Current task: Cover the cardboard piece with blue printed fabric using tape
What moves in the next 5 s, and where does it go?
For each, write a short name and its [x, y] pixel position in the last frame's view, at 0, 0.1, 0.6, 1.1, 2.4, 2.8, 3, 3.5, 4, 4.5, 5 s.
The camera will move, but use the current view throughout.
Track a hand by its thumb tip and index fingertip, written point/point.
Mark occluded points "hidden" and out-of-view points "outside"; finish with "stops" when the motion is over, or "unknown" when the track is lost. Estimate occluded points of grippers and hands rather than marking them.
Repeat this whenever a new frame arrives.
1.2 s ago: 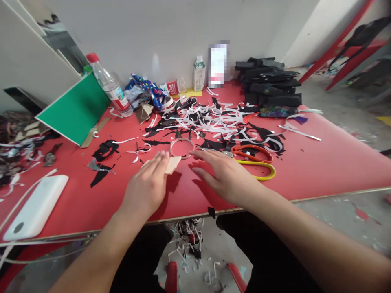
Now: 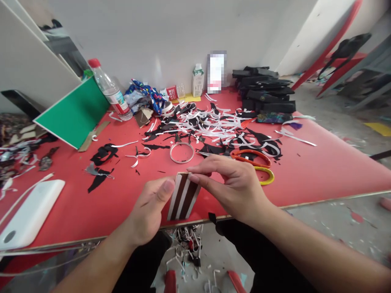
brown cardboard piece with tape strips: [184, 196] [187, 201] [196, 213] [195, 212] [199, 204] [199, 217] [197, 220] [196, 224] [196, 220] [202, 208] [203, 183]
left hand: [173, 178]/[194, 192] [184, 177]/[192, 193] [192, 173]/[195, 197] [193, 174]/[199, 195] [197, 182]/[207, 189] [195, 176]/[203, 196] [194, 178]/[200, 200] [193, 181]/[201, 202] [194, 184]/[202, 202] [194, 179]/[204, 188] [192, 173]/[210, 172]
right hand: [192, 176]/[189, 174] [194, 177]/[190, 174] [203, 185]/[196, 181] [203, 183]/[198, 184] [205, 177]/[204, 181] [207, 187]/[196, 186] [207, 188]/[195, 188] [207, 191]/[197, 191] [209, 188]/[201, 191] [197, 181]/[193, 168] [202, 175]/[201, 173]

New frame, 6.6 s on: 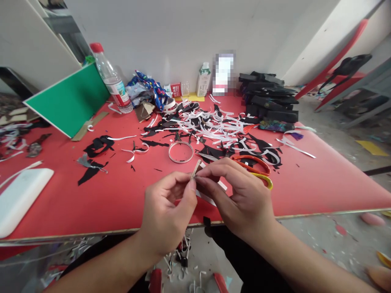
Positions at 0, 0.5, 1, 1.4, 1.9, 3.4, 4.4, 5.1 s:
brown cardboard piece with tape strips: [208, 184] [211, 185] [212, 185] [213, 183] [212, 180] [172, 147] [185, 155] [199, 171]
left hand: [198, 181]/[209, 181] [196, 184]/[201, 185] [194, 179]/[201, 186] [197, 183]/[202, 185] [193, 176]/[201, 180] [144, 148]/[144, 149] [160, 153]/[156, 153] [170, 161]/[171, 162]
right hand: [202, 176]/[199, 180] [199, 177]/[197, 181] [201, 178]/[197, 180] [199, 180]/[200, 185] [201, 176]/[202, 181] [251, 138]/[250, 147] [218, 158]/[207, 168] [215, 156]/[211, 142]

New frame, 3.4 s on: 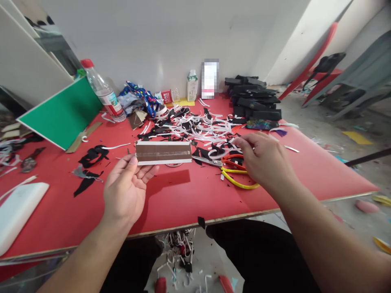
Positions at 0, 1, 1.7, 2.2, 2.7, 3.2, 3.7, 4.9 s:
brown cardboard piece with tape strips: [164, 152] [176, 160] [189, 174] [197, 212] [187, 222] [188, 222] [189, 206] [199, 165]
left hand: [137, 155]/[137, 156] [152, 160]/[148, 160] [161, 166]/[163, 167] [183, 177]/[193, 189] [179, 180]/[184, 202] [181, 179]/[186, 202] [181, 178]/[195, 187] [182, 185]/[186, 183]
right hand: [237, 138]/[237, 147] [207, 160]/[197, 170] [203, 158]/[199, 145] [188, 189]/[185, 189] [185, 191]/[180, 192] [185, 190]/[184, 191] [187, 184]/[182, 180] [203, 151]/[205, 139]

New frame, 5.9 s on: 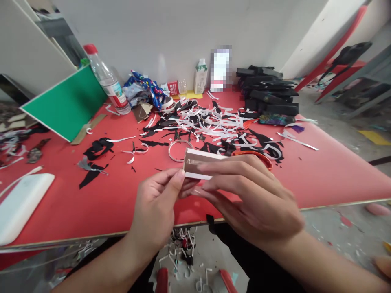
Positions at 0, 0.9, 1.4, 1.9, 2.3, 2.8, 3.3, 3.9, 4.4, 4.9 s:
brown cardboard piece with tape strips: [206, 165] [199, 164] [198, 164] [198, 164] [200, 165] [202, 164] [202, 165] [201, 165] [182, 152] [187, 167]
white tape backing strip: [198, 176] hidden hidden hidden hidden hidden hidden hidden [201, 160] [245, 156]
white tape backing strip: [205, 154] [199, 155] [198, 154] [198, 155] [201, 156] [202, 155] [203, 156] [200, 157] [181, 142] [189, 155]
left hand: [187, 167]/[194, 173] [187, 170]/[193, 178] [189, 171]/[192, 178] [187, 171]/[190, 180] [188, 173]/[192, 180] [186, 174]/[194, 181] [187, 174]/[194, 179] [189, 173]/[186, 175] [158, 155]/[157, 156] [160, 159]/[162, 165]
right hand: [199, 189]/[205, 191] [195, 179]/[188, 179] [191, 177]/[188, 180] [191, 178]/[189, 182] [194, 180]/[189, 182] [192, 181]/[191, 180] [191, 182]/[192, 180] [194, 177]/[191, 183] [218, 155]/[217, 160] [246, 134]/[244, 147]

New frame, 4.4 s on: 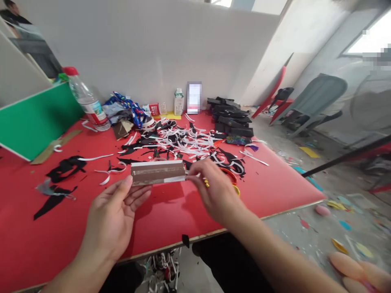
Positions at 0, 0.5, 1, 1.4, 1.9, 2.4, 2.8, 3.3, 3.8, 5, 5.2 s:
brown cardboard piece with tape strips: [158, 173] [162, 187] [182, 212] [180, 233] [177, 248] [176, 249] [177, 246] [178, 247] [178, 242] [176, 213] [174, 211]
white tape backing strip: [176, 179] [213, 174] stops
white tape backing strip: [158, 163] [164, 176] hidden hidden hidden hidden hidden hidden hidden hidden hidden
left hand: [134, 177]/[134, 177] [135, 181]/[138, 187] [167, 196]/[176, 203] [165, 198]/[174, 205] [161, 199]/[172, 211] [163, 199]/[172, 211] [163, 201]/[173, 212] [161, 203]/[170, 215] [163, 204]/[167, 224] [162, 197]/[172, 200] [162, 199]/[173, 199]
right hand: [190, 175]/[188, 179] [211, 156]/[212, 166] [172, 192]/[166, 197] [172, 204]/[165, 207] [171, 209]/[159, 212] [171, 207]/[162, 213] [170, 209]/[167, 213] [171, 209]/[165, 214] [171, 208]/[170, 207] [167, 200]/[168, 200] [165, 202]/[168, 204]

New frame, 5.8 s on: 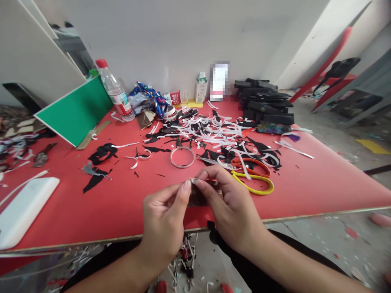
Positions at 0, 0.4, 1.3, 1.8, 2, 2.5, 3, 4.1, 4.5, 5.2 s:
brown cardboard piece with tape strips: [202, 194] [204, 194] [205, 195] [206, 197] [206, 198] [205, 199] [205, 199] [206, 200] [209, 205] [191, 186]
left hand: [191, 183]/[201, 182] [190, 184]/[204, 184] [193, 185]/[201, 176] [197, 188]/[202, 178] [193, 188]/[200, 178] [192, 187]/[198, 180] [193, 187]/[198, 182] [189, 183]/[195, 180] [192, 185]/[199, 182] [167, 166]/[170, 174]
right hand: [199, 180]/[199, 186] [196, 179]/[197, 186] [196, 181]/[198, 183] [199, 182]/[188, 179] [199, 183]/[189, 178] [200, 182]/[186, 180] [200, 182]/[186, 181] [199, 184]/[194, 183] [202, 186]/[193, 187] [214, 173]/[213, 177]

